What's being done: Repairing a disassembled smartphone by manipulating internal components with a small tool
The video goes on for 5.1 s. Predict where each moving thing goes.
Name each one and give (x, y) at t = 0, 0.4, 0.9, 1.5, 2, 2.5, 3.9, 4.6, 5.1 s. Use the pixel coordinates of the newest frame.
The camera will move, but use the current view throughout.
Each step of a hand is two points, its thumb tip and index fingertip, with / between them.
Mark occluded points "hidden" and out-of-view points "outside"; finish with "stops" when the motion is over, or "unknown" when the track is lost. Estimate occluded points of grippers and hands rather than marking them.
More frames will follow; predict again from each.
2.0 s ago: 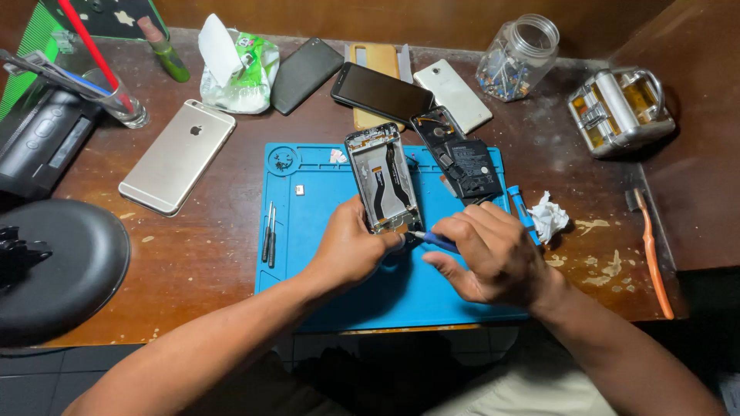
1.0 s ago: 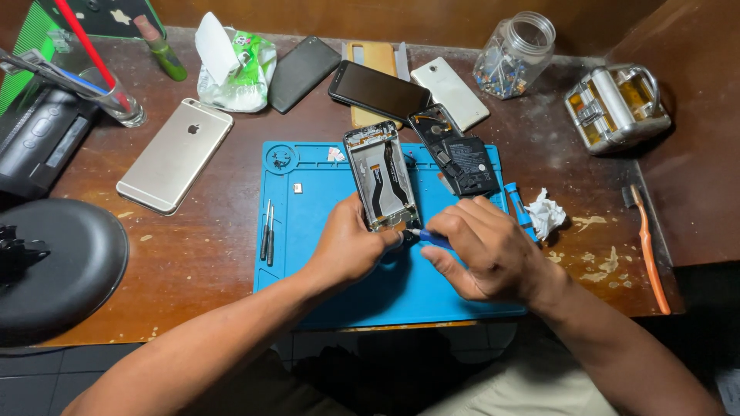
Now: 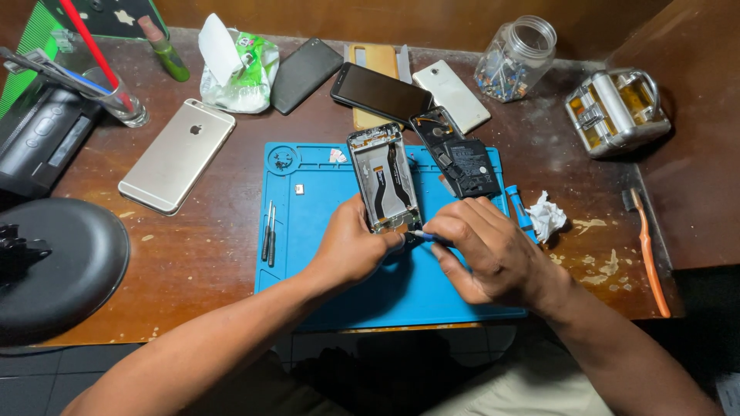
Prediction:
right hand: (431, 248)/(424, 229) (432, 243)/(427, 228) (444, 237)/(443, 231) (436, 232)/(441, 227) (432, 233)/(430, 221) (431, 231)/(431, 212) (438, 225)/(431, 212) (425, 239)/(424, 212) (425, 238)/(424, 218)

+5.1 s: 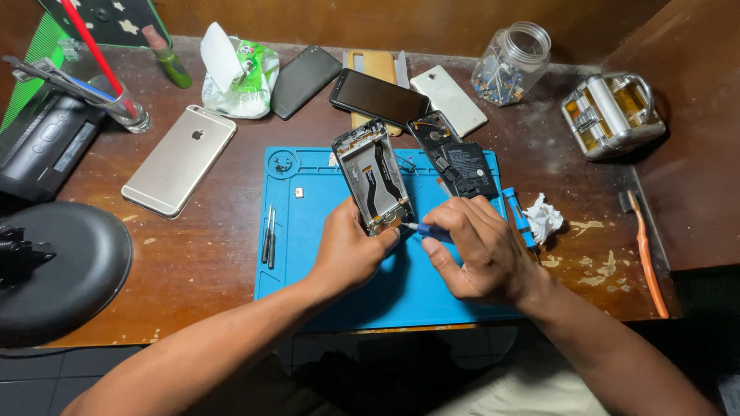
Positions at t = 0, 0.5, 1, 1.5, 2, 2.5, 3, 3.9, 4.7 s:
opened smartphone chassis with black ribbon cables: (373, 178) (374, 178) (374, 177) (375, 177) (374, 178) (375, 179) (376, 179) (376, 179) (332, 149)
left hand: (397, 229)/(388, 218) (397, 229)/(386, 218) (398, 227)/(387, 217) (399, 228)/(386, 218) (398, 227)/(386, 217) (397, 227)/(386, 218) (399, 227)/(388, 217) (400, 228)/(387, 216) (379, 194)/(364, 180)
right hand: (421, 240)/(421, 221) (426, 238)/(424, 223) (424, 243)/(422, 230) (430, 236)/(428, 222) (429, 237)/(433, 221) (416, 255)/(425, 231) (426, 238)/(431, 217) (426, 239)/(423, 228) (434, 241)/(437, 237)

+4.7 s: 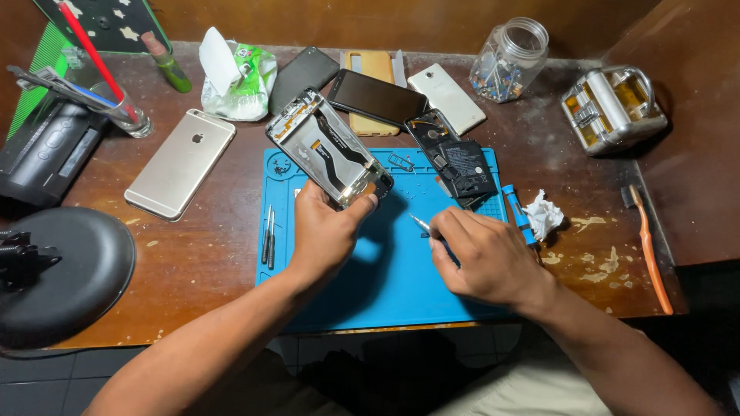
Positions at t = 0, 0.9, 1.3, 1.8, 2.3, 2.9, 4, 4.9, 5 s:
opened smartphone chassis with black ribbon cables: (328, 150) (341, 157) (357, 165) (363, 165) (364, 166) (361, 174) stops
small blue-handled screwdriver: (438, 238) (452, 229) (474, 218) (458, 219) (455, 218) (447, 234) (430, 244) stops
left hand: (375, 194)/(360, 180) (384, 200)/(368, 181) (402, 213)/(383, 190) (407, 214)/(389, 193) (406, 220)/(389, 196) (396, 227)/(387, 211) (387, 231)/(380, 218) stops
right hand: (432, 239)/(434, 235) (444, 229)/(436, 205) (458, 225)/(457, 211) (441, 223)/(442, 214) (437, 222)/(437, 213) (428, 236)/(442, 232) (415, 244)/(423, 242) (416, 239)/(420, 231) (411, 246)/(415, 234)

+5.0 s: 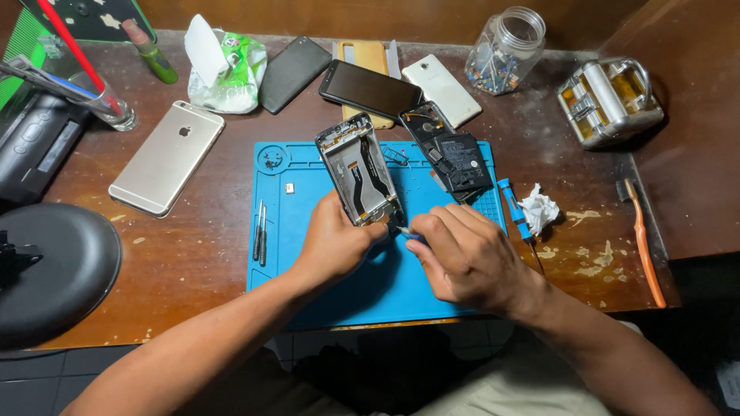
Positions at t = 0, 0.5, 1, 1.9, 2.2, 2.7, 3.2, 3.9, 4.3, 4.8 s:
small blue-handled screwdriver: (423, 240) (429, 238) (424, 242) (428, 236) (428, 234) (426, 234) (431, 231) (430, 228) (462, 213) (450, 227)
right hand: (407, 242)/(411, 230) (424, 230)/(422, 225) (409, 244)/(410, 227) (414, 245)/(419, 222) (419, 240)/(416, 222) (409, 250)/(410, 221) (425, 238)/(421, 228) (427, 235)/(424, 225) (456, 212)/(465, 207) (451, 233)/(433, 209)

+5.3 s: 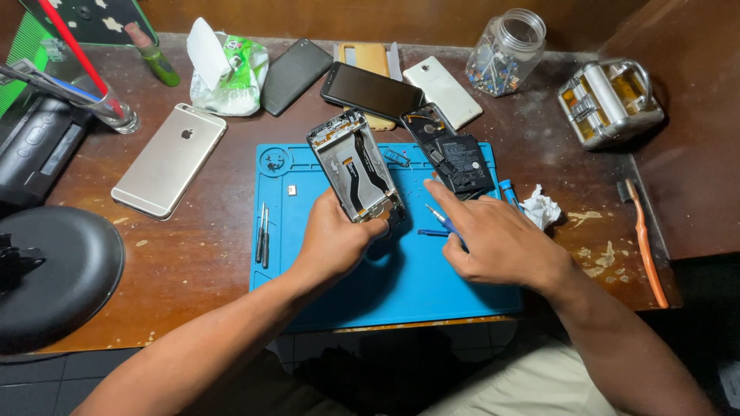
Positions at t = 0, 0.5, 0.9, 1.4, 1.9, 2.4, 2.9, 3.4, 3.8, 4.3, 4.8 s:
small blue-handled screwdriver: (450, 226) (470, 207) (463, 215) (456, 216) (449, 224) (442, 234) stops
left hand: (394, 219)/(382, 200) (396, 217)/(384, 197) (404, 217)/(394, 199) (410, 224)/(399, 205) (400, 219)/(386, 205) (399, 224)/(388, 210) (399, 229)/(390, 212) (399, 230)/(387, 214) stops
right hand: (456, 240)/(425, 180) (456, 211)/(455, 197) (448, 221)/(446, 211) (445, 221)/(442, 213) (432, 228)/(438, 214) (429, 233)/(428, 227) (422, 242)/(430, 227) (431, 238)/(431, 233) (429, 238)/(432, 219) (430, 237)/(431, 223) (425, 242)/(423, 226)

